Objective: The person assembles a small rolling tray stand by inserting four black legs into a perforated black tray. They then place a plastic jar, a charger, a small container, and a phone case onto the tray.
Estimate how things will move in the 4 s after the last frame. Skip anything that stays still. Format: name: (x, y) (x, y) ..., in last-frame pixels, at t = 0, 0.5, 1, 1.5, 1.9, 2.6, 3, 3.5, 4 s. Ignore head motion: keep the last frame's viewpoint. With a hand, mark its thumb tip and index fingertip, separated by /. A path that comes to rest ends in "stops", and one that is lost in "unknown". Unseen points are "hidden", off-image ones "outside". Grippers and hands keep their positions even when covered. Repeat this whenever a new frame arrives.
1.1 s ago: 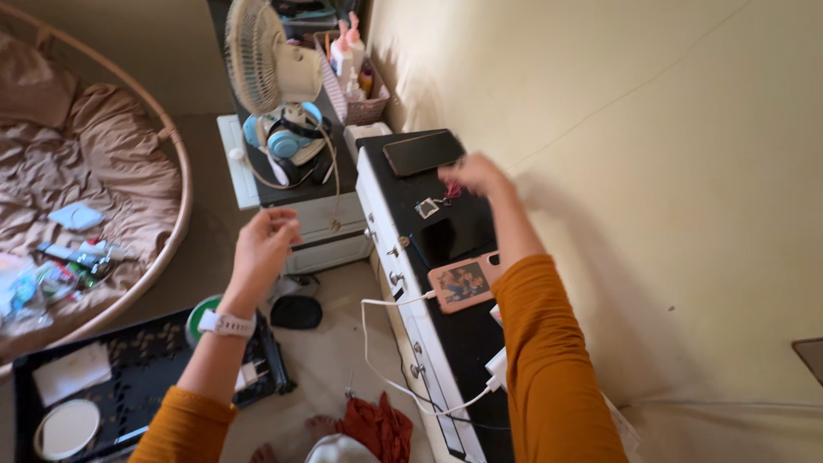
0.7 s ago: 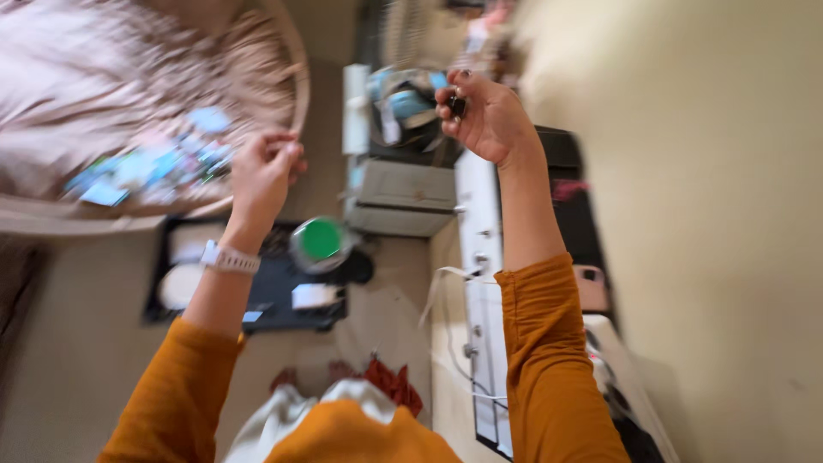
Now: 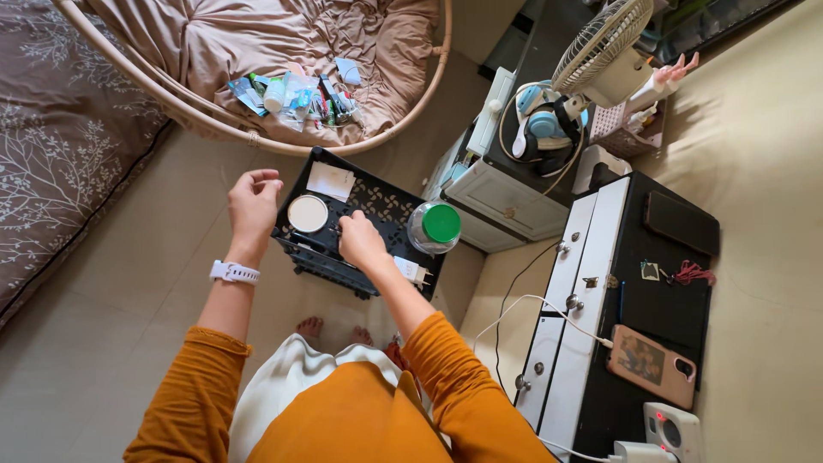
black perforated rolling tray stand: (369, 219) (369, 219) (369, 219) (369, 219) (369, 219) (376, 231) (360, 228) (247, 207) (68, 212)
small bunch of keys: (436, 214) (342, 234) stops
left hand: (276, 182)/(275, 175) (285, 196)/(288, 191) (268, 209)/(281, 228) (180, 242)/(167, 232) (192, 224)/(192, 216) (318, 207)/(313, 176) (284, 206)/(281, 173) (159, 230)/(158, 228) (16, 282)/outside
right hand: (345, 234)/(343, 229) (353, 244)/(352, 226) (362, 251)/(364, 258) (223, 235)/(216, 223) (409, 229)/(422, 221) (437, 282)/(418, 274) (422, 279)/(409, 271) (339, 210)/(335, 213) (192, 160)/(199, 160)

